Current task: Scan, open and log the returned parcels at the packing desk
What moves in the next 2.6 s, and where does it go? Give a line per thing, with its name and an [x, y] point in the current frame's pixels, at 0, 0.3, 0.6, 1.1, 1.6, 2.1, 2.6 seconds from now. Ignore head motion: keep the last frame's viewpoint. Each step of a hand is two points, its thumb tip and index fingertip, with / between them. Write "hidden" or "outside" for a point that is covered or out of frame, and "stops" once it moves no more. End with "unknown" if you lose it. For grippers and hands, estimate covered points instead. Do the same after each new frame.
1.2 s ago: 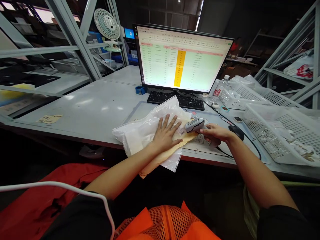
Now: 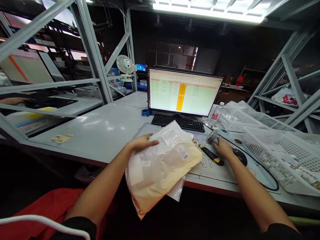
gray barcode scanner: [214, 139] [214, 130] [218, 143] stops
pale yellow garment in translucent bags: [162, 165] [161, 169] [131, 154] [126, 153] [127, 151] [124, 171] [156, 218]
left hand: [160, 142]/[154, 134] [159, 147]/[160, 147] [125, 136]/[123, 141] [118, 135]/[116, 142] [124, 139]/[121, 143] [102, 160]/[110, 155] [129, 225]/[143, 190]
right hand: [213, 144]/[216, 141] [206, 132]/[211, 129] [187, 129]/[191, 123] [185, 130]/[189, 126] [182, 126]/[184, 122] [133, 165]/[147, 137] [172, 217]/[179, 188]

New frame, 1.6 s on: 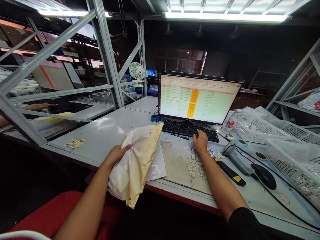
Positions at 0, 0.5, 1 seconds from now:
pale yellow garment in translucent bags: [136, 160] [133, 187] outside
left hand: [134, 147]/[130, 150] [111, 173]/[120, 166] outside/[153, 210]
right hand: [194, 134]/[196, 130] [144, 182]/[158, 148] outside/[193, 212]

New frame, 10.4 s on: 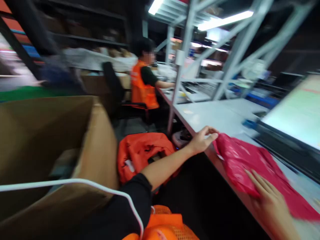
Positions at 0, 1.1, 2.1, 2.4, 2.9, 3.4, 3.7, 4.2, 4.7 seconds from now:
red plastic mailer parcel: [258, 172] [277, 165] [250, 181] [249, 179] [250, 180] [250, 183] [254, 180] [251, 178] [234, 152]
left hand: [220, 135]/[218, 134] [250, 127]/[239, 134] [263, 188]/[260, 164] [261, 186]/[260, 164] [265, 186]/[263, 170] [280, 210]/[282, 191] [293, 219]/[291, 202] [257, 235]/[283, 217] [242, 185]/[249, 168]
right hand: [232, 174]/[232, 160] outside [264, 185]/[273, 175] outside outside outside outside outside outside

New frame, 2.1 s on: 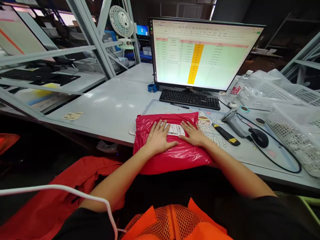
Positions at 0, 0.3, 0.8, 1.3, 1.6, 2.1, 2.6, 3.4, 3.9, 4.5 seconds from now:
gray barcode scanner: [234, 123] [234, 123] [235, 117] [243, 109] [225, 121] [214, 115] [227, 113] [236, 121] stops
red plastic mailer parcel: [171, 142] [169, 143] [170, 143] [171, 144] [171, 142] [170, 140] [149, 130] [149, 130] [147, 129] [147, 123]
black and yellow utility knife: [226, 135] [226, 135] [226, 135] [226, 135] [226, 135] [226, 135] [226, 135] [226, 135] [227, 124] [228, 112]
left hand: [177, 142]/[169, 124] [176, 141]/[170, 124] [177, 141]/[173, 127] [189, 147]/[186, 131] [193, 149]/[191, 137] [187, 176]/[192, 149] [168, 152]/[166, 133] [166, 151]/[166, 135] [161, 142]/[166, 137] [109, 117]/[110, 116]
right hand: [178, 136]/[180, 123] [216, 117]/[216, 111] [230, 126]/[233, 121] [228, 119]/[229, 119] [215, 125]/[219, 125] [211, 123]/[214, 124] [224, 121]/[229, 119] [195, 106]/[200, 101] [204, 121]/[206, 116] [225, 110]/[222, 105]

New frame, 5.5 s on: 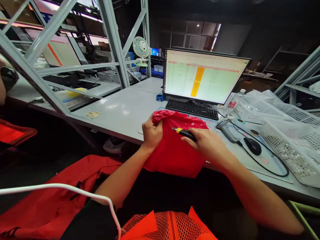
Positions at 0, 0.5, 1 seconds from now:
red plastic mailer parcel: [178, 145] [160, 152] [160, 165]
black and yellow utility knife: [186, 134] [217, 141] [218, 146]
left hand: [162, 119]/[164, 118] [145, 129]/[147, 132] [147, 140]/[142, 136]
right hand: [182, 137]/[189, 137] [217, 142]/[221, 141] [163, 151]/[166, 157]

